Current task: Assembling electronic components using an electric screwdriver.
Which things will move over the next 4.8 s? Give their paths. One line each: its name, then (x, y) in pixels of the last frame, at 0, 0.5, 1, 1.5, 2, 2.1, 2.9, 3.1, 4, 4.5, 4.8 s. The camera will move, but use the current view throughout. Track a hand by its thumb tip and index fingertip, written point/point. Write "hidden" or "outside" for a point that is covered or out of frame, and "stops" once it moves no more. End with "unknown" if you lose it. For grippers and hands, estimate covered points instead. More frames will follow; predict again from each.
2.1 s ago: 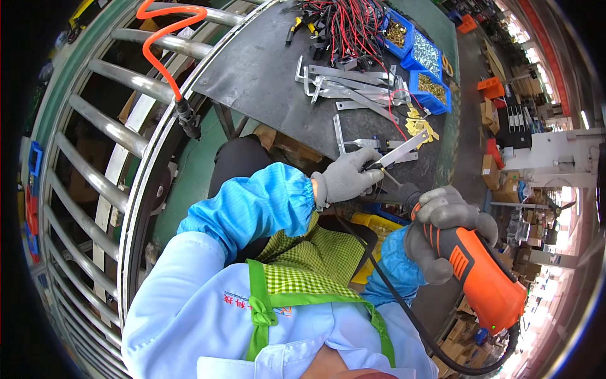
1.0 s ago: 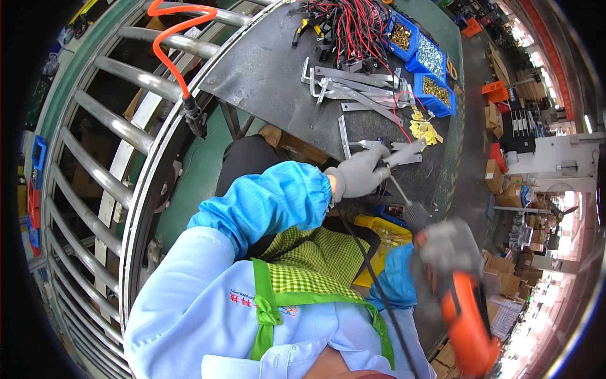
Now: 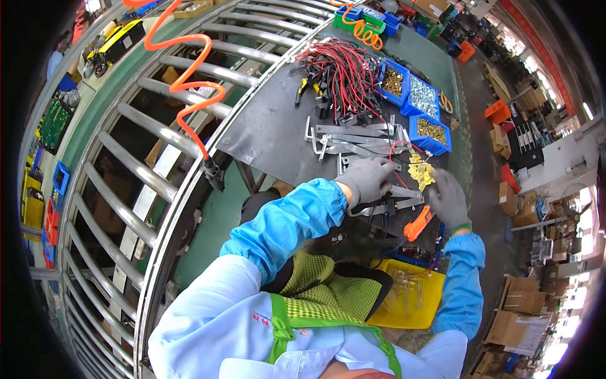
bent metal bracket: (365, 150) (365, 150) (365, 150) (365, 150) (357, 149) (357, 151) (384, 231) (375, 230) (363, 235) (362, 226) (359, 227)
black switch with wires: hidden hidden (366, 132) (318, 162) (340, 162) (344, 163) (370, 164) (369, 165) (373, 171) (370, 164) (365, 166)
left hand: (390, 188)/(394, 168) (371, 138)/(361, 126) (346, 125)/(368, 118) (280, 120)/(325, 178) (375, 226)/(369, 223) (375, 224)/(371, 223) (359, 150)/(376, 147) (356, 152)/(374, 150) (364, 159)/(379, 160) (368, 155)/(376, 152) (360, 144)/(369, 153)
right hand: (432, 193)/(431, 175) (382, 115)/(380, 102) (487, 124)/(486, 103) (435, 322)/(435, 298) (366, 160)/(365, 146) (367, 158)/(366, 145) (373, 257)/(385, 244) (362, 253)/(371, 243) (361, 240)/(358, 230) (367, 251)/(346, 252) (366, 248)/(350, 261)

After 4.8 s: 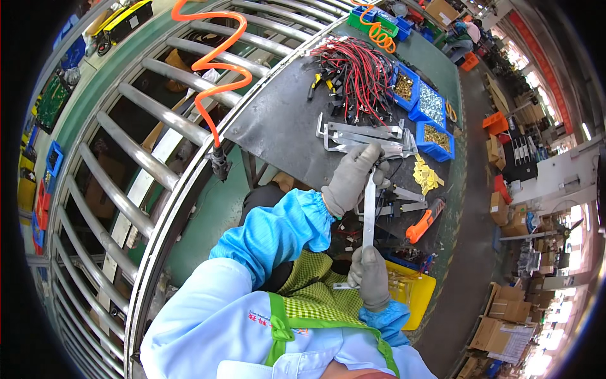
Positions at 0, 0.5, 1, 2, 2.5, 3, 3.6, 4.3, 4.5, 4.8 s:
bent metal bracket: (368, 226) (377, 228) (368, 220) (423, 203) (420, 205) (415, 189) (411, 193) (406, 208) (410, 213) (410, 214)
black switch with wires: (377, 166) (377, 165) (369, 157) (408, 211) (403, 212) (395, 199) (395, 199) (388, 213) (389, 218) (389, 221)
small yellow shim: hidden hidden hidden hidden hidden hidden (441, 188) (397, 214) (397, 219) (398, 221)
left hand: (375, 144)/(381, 153) (375, 146)/(384, 153) (364, 139)/(377, 152) (402, 219)/(413, 201) (397, 214)/(406, 207) (394, 193)/(403, 197) (393, 206)/(400, 194) (385, 222)/(395, 210) (385, 228)/(396, 217) (388, 227)/(398, 220)
right hand: (373, 247)/(355, 258) (381, 250)/(370, 268) (371, 248)/(357, 262) (398, 220)/(387, 220) (384, 244)/(386, 233) (423, 192)/(428, 185) (448, 191)/(450, 182) (402, 223)/(404, 209) (404, 223)/(403, 210) (405, 228)/(403, 214)

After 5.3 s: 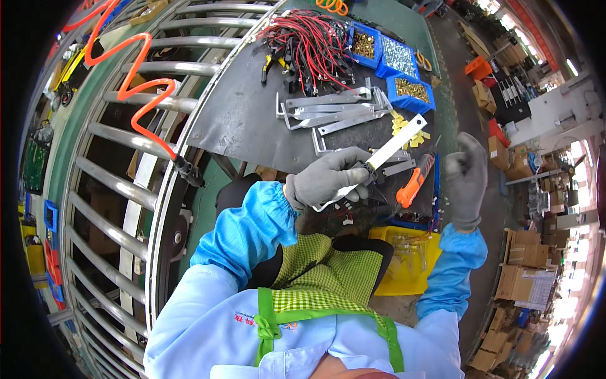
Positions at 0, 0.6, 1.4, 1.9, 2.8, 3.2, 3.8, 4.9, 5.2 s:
orange electric screwdriver: (413, 185) (413, 185) (413, 185) (413, 185) (413, 185) (413, 185) (413, 185) (458, 266) (453, 259)
bent metal bracket: (373, 163) (384, 177) (376, 167) (366, 142) (383, 161) (383, 173) (367, 145) (378, 168) (376, 170)
black switch with wires: (368, 170) (372, 188) (367, 180) (359, 152) (370, 170) (374, 180) (364, 152) (371, 173) (370, 175)
left hand: (368, 177)/(375, 166) (371, 192)/(379, 187) (368, 183)/(374, 178) (360, 160)/(362, 146) (376, 186)/(376, 158) (377, 201)/(381, 171) (364, 157)/(367, 147) (375, 180)/(376, 174) (374, 182)/(377, 173)
right hand: (452, 159)/(460, 140) (420, 94)/(419, 90) (416, 90)/(416, 88) (388, 158)/(398, 134) (375, 184)/(382, 164) (374, 195)/(395, 166) (428, 175)/(431, 157) (444, 294)/(513, 249) (440, 288)/(511, 234)

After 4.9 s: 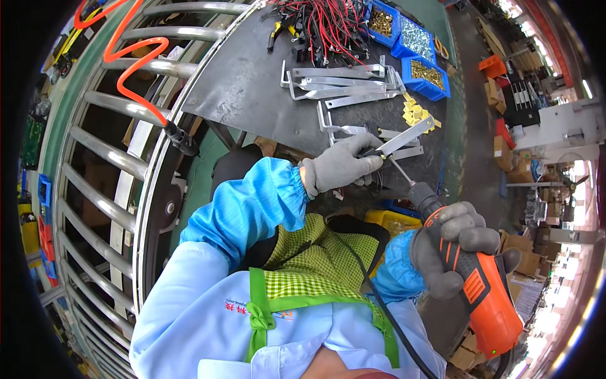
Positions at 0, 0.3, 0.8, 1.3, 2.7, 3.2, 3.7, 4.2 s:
orange electric screwdriver: (469, 270) (464, 262) (457, 254) (462, 289) (421, 173) stops
bent metal bracket: (386, 149) (385, 150) (385, 156) (393, 157) (393, 136) stops
bent metal bracket: (358, 99) (358, 99) (358, 99) (358, 99) (358, 99) (360, 102) (408, 13) outside
left hand: (380, 161)/(382, 155) (380, 163)/(383, 154) (381, 169)/(382, 158) (390, 171)/(393, 153) (379, 167)/(390, 136) (375, 165)/(390, 138) (385, 174)/(399, 145) (382, 164)/(391, 135)
right hand: (449, 298)/(525, 258) (446, 291)/(525, 242) (434, 281)/(487, 217) (443, 318)/(470, 273) (395, 95)/(391, 87) (395, 110)/(383, 89) (420, 39)/(424, 41) (358, 10)/(360, 7)

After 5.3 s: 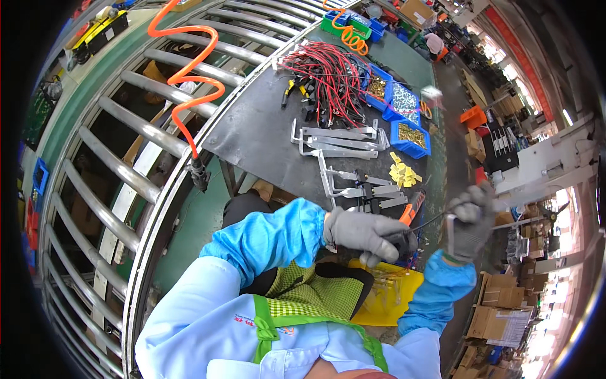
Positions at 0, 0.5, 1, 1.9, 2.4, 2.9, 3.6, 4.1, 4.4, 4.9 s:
bent metal bracket: (492, 204) (456, 289) (420, 285) (361, 232) (366, 237) (369, 238) (377, 200) (371, 191) (377, 193) (379, 197)
black switch with wires: (401, 242) (374, 173) (368, 192) (366, 172) (375, 178) (379, 183) (372, 209) (364, 203) stops
left hand: (394, 261)/(408, 248) (376, 186)/(384, 178) (368, 186)/(370, 189) (352, 154)/(377, 164) (365, 167)/(380, 174) (376, 178)/(389, 184) (375, 210)/(378, 207) (367, 203)/(371, 204) (364, 207)/(369, 200) (364, 213)/(371, 198)
right hand: (490, 193)/(480, 183) (451, 279)/(445, 276) (414, 293)/(397, 287) (357, 248)/(346, 249) (360, 255)/(351, 260) (366, 253)/(353, 262) (411, 269)/(408, 256) (392, 155)/(394, 151) (396, 149)/(397, 143) (389, 210)/(394, 201)

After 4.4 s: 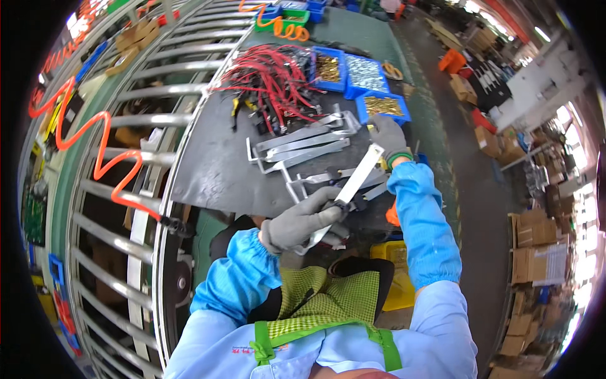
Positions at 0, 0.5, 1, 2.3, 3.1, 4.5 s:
bent metal bracket: (346, 194) (349, 197) (357, 197) (363, 218) (357, 200) (353, 199)
black switch with wires: (342, 206) (344, 209) (348, 210) (347, 225) (348, 209) (345, 210)
small yellow shim: hidden (365, 201) (359, 201) (354, 221) hidden hidden
left hand: (340, 211)/(349, 199) (344, 217)/(349, 196) (348, 220)/(353, 199) (348, 234)/(356, 217) (350, 213)/(354, 202) (354, 224)/(350, 196)
right hand: (372, 127)/(371, 120) (369, 208)/(374, 194) (365, 209)/(368, 197) (365, 224)/(357, 215) (417, 126)/(420, 105) (350, 222)/(358, 200)

